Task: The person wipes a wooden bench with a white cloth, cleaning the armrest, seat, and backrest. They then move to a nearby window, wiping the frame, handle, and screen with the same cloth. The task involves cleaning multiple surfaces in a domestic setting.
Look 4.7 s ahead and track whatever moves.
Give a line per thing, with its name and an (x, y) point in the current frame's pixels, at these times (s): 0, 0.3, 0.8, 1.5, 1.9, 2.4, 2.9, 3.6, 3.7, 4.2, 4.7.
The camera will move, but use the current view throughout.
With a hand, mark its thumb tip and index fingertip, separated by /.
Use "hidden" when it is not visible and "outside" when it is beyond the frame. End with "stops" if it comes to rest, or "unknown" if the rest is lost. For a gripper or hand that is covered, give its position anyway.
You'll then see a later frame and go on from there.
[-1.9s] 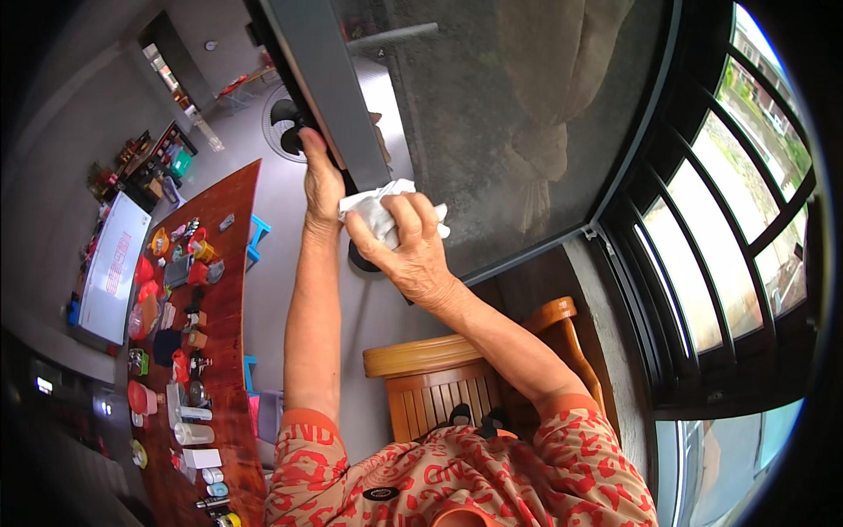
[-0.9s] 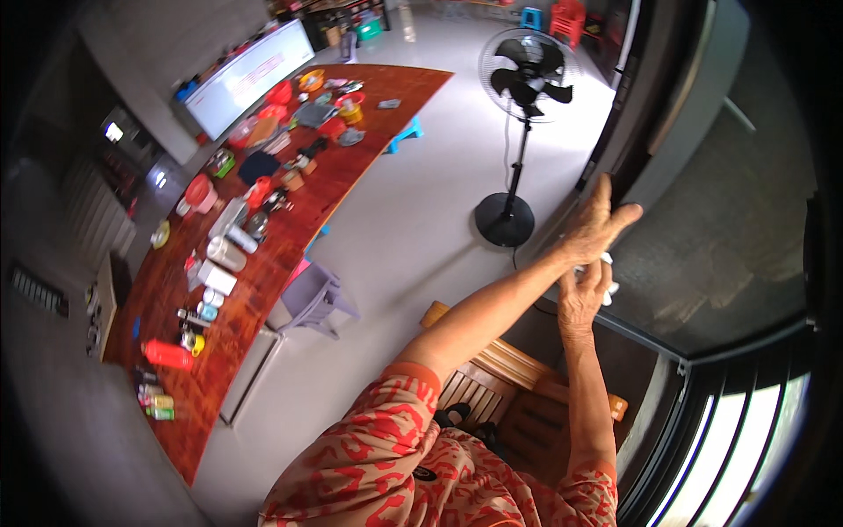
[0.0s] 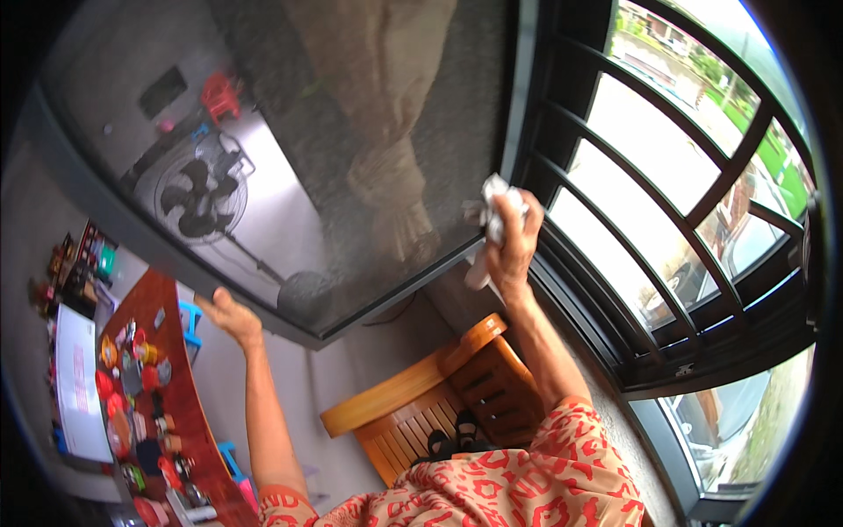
white cloth: (498, 211) (524, 96) (509, 160) outside (526, 83) (546, 74) (522, 51) (497, 196) (502, 201) (503, 184) (487, 239)
gray-framed mesh window screen: (310, 152) (309, 115) (296, 99) (293, 92) (291, 95) (290, 84) (295, 96) (302, 107) (303, 101) (305, 110) (310, 134)
left hand: (214, 289)/(202, 280) (207, 295)/(189, 287) (204, 303)/(186, 297) (206, 314)/(190, 307) (208, 307)/(194, 298) (213, 297)/(202, 286) (209, 303)/(197, 293) (199, 303)/(187, 297) (199, 300)/(187, 293) (195, 305)/(183, 296) (197, 309)/(185, 297)
right hand: (497, 231)/(493, 197) (519, 118)/(527, 79) (507, 160)/(520, 132) (508, 10)/outside (505, 115)/(513, 73) (532, 83)/(568, 54) (519, 49)/(551, 28) (495, 195)/(520, 181) (494, 197)/(517, 182) (489, 193)/(517, 175) (477, 243)/(503, 229)

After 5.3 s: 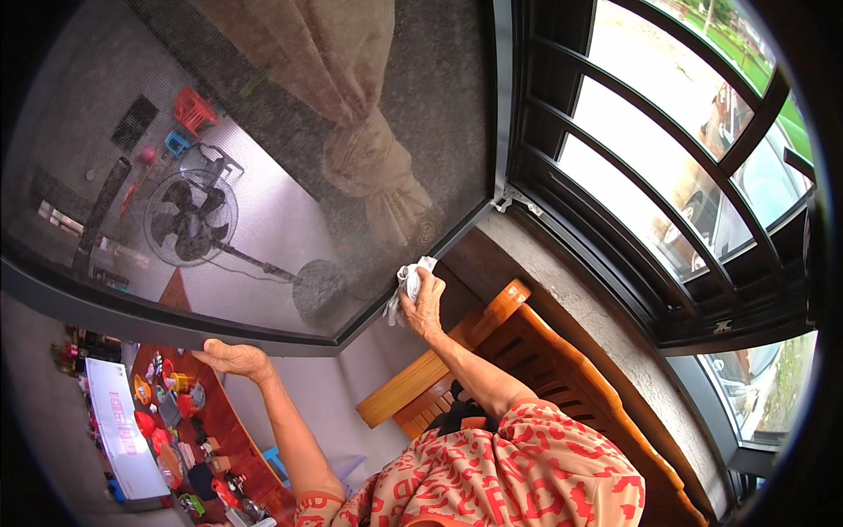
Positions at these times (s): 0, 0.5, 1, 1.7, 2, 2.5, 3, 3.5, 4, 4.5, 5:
white cloth: (410, 286) (464, 235) (433, 262) (349, 339) (337, 365) (392, 302) (473, 229) (420, 283) (329, 332) (260, 326) (380, 366)
gray-framed mesh window screen: (270, 152) (272, 171) (269, 187) (285, 190) (280, 195) (275, 179) (267, 168) (268, 180) (275, 161) (284, 123) (274, 149)
left hand: (201, 345)/(191, 334) (199, 356)/(196, 341) (203, 343)/(189, 333) (206, 329)/(198, 312) (207, 330)/(196, 313) (202, 331)/(191, 320) (197, 337)/(181, 326) (203, 329)/(188, 319) (210, 317)/(208, 300) (207, 314)/(221, 300) (208, 336)/(206, 336)
right hand: (403, 290)/(422, 266) (460, 228)/(484, 216) (431, 253)/(463, 245) (343, 344)/(360, 327) (330, 352)/(331, 350) (388, 284)/(381, 287) (478, 217)/(477, 212) (410, 291)/(418, 276) (335, 351)/(341, 336) (276, 352)/(271, 346) (370, 358)/(378, 344)

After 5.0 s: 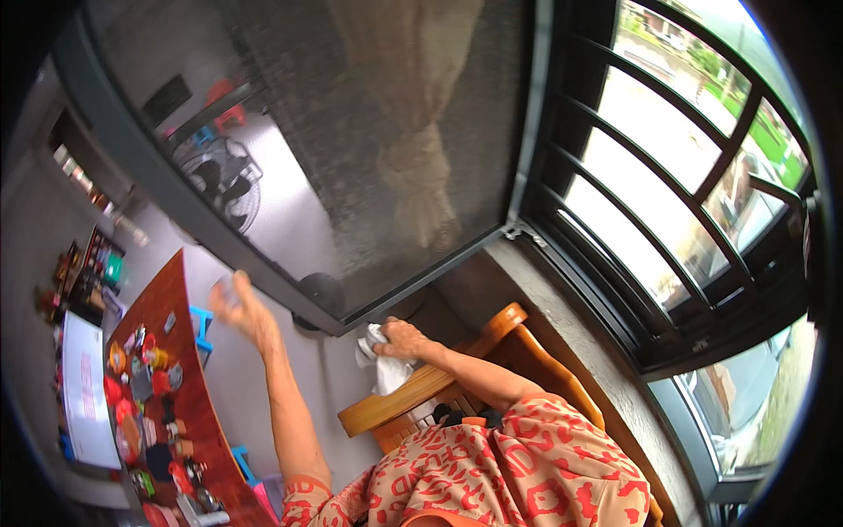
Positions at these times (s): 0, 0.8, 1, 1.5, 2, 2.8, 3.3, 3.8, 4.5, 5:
white cloth: (382, 358) (606, 213) (651, 233) (560, 160) (559, 158) (700, 298) (648, 233) (554, 153) (625, 225) (634, 239)
gray-framed mesh window screen: (336, 138) (377, 130) stops
left hand: (234, 285)/(229, 287) (620, 234)/(613, 217) (658, 251)/(658, 227) (568, 170)/(557, 155) (570, 158)/(562, 151) (703, 312)/(708, 302) (659, 245)/(650, 239) (554, 149)/(534, 138) (637, 221)/(602, 215) (649, 229)/(614, 227)
right hand: (375, 348)/(383, 338) (722, 271)/(735, 256) (721, 240)/(731, 224) (708, 244)/(723, 231) (706, 249)/(724, 235) (728, 250)/(731, 238) (730, 253)/(732, 247) (731, 255)/(733, 249) (726, 258)/(728, 249) (723, 262)/(726, 252)

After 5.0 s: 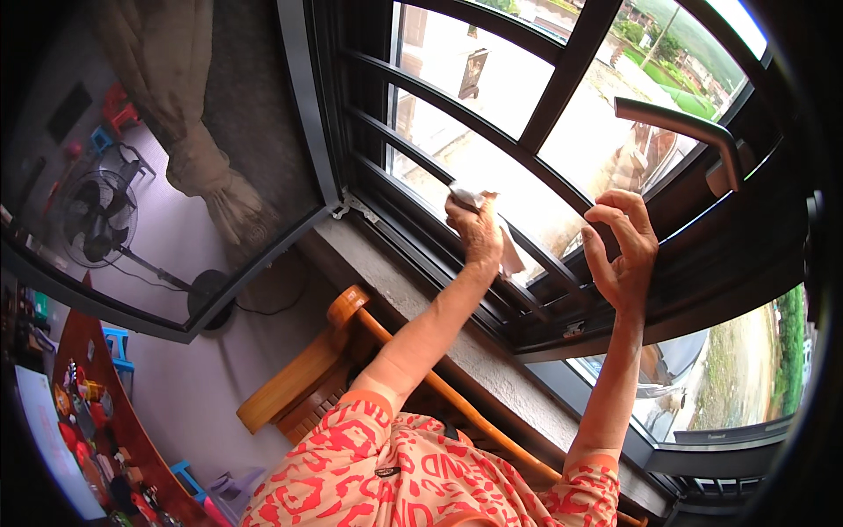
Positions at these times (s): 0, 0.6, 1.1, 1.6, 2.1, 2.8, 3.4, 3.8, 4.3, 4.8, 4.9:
white cloth: (477, 206) (412, 149) (367, 129) (369, 169) (398, 198) (378, 173) (414, 208) (446, 235) (417, 218) (506, 280) (524, 300)
left hand: (493, 192)/(452, 194) (422, 151)/(390, 132) (373, 131)/(350, 122) (369, 168)/(358, 156) (415, 194)/(403, 185) (377, 167)/(366, 160) (428, 208)/(419, 194) (450, 254)/(455, 224) (417, 222)/(423, 196) (501, 296)/(514, 274) (522, 316)/(539, 297)
right hand: (589, 232)/(593, 218) (591, 234)/(594, 213) (596, 237)/(596, 218) (597, 242)/(601, 225) (593, 241)/(594, 213) (590, 234)/(590, 198) (587, 230)/(589, 195) (583, 227)/(585, 193) stops

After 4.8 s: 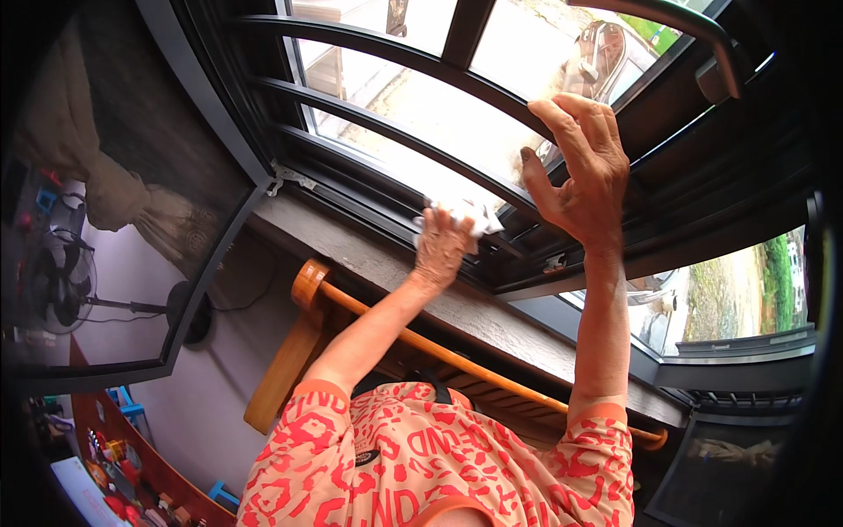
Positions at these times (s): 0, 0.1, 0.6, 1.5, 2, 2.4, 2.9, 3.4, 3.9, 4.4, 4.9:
white cloth: (466, 219) (491, 236) (486, 230) (311, 156) (351, 169) (399, 196) (326, 166) (332, 173) (438, 233) (354, 191) (407, 206)
left hand: (464, 236)/(474, 211) (493, 253)/(507, 230) (482, 240)/(497, 226) (316, 158)/(292, 152) (361, 169)/(342, 161) (403, 203)/(383, 184) (340, 176)/(314, 161) (337, 176)/(330, 177) (446, 242)/(428, 217) (347, 191)/(338, 184) (425, 215)/(402, 199)
right hand: (534, 148)/(536, 109) (531, 149)/(534, 109) (540, 153)/(536, 108) (556, 156)/(555, 114) (557, 155)/(558, 112) (555, 152)/(552, 105) (567, 160)/(568, 115) (555, 159)/(554, 107) (546, 152)/(543, 103) stops

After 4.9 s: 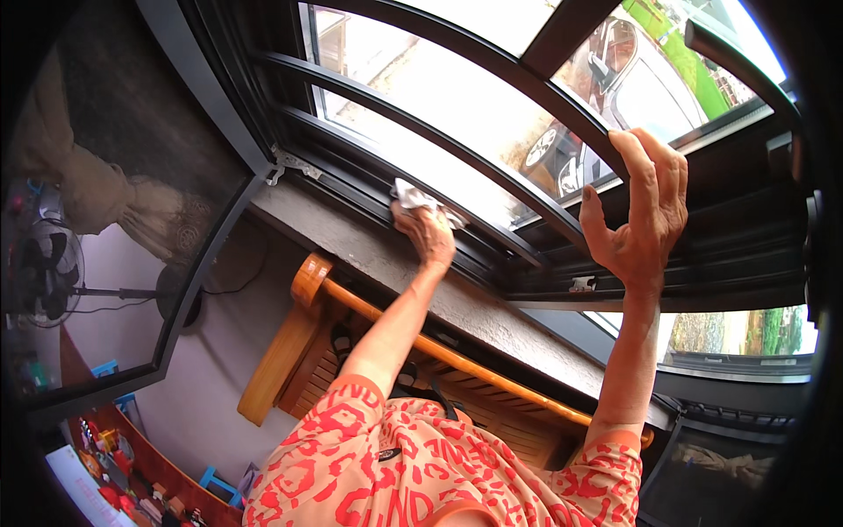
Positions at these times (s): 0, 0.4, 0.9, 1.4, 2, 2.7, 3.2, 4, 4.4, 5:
white cloth: (421, 202) (498, 250) (440, 225) (351, 187) (497, 268) (528, 277) (541, 268) (455, 151) (570, 231) (397, 119)
left hand: (439, 212)/(416, 194) (507, 259)/(497, 242) (431, 243)/(441, 219) (355, 202)/(347, 189) (493, 283)/(494, 262) (529, 284)/(536, 270) (520, 255)/(533, 245) (407, 146)/(410, 101) (410, 152)/(411, 105) (313, 110)/(290, 67)
right hand: (600, 184)/(617, 134) (592, 177)/(609, 128) (596, 175)/(609, 130) (599, 180)/(616, 129) (583, 186)/(597, 144) (528, 331)/(548, 307) (529, 284)/(560, 275) (446, 173)/(438, 133) (547, 243)/(571, 208) (384, 140)/(378, 107)

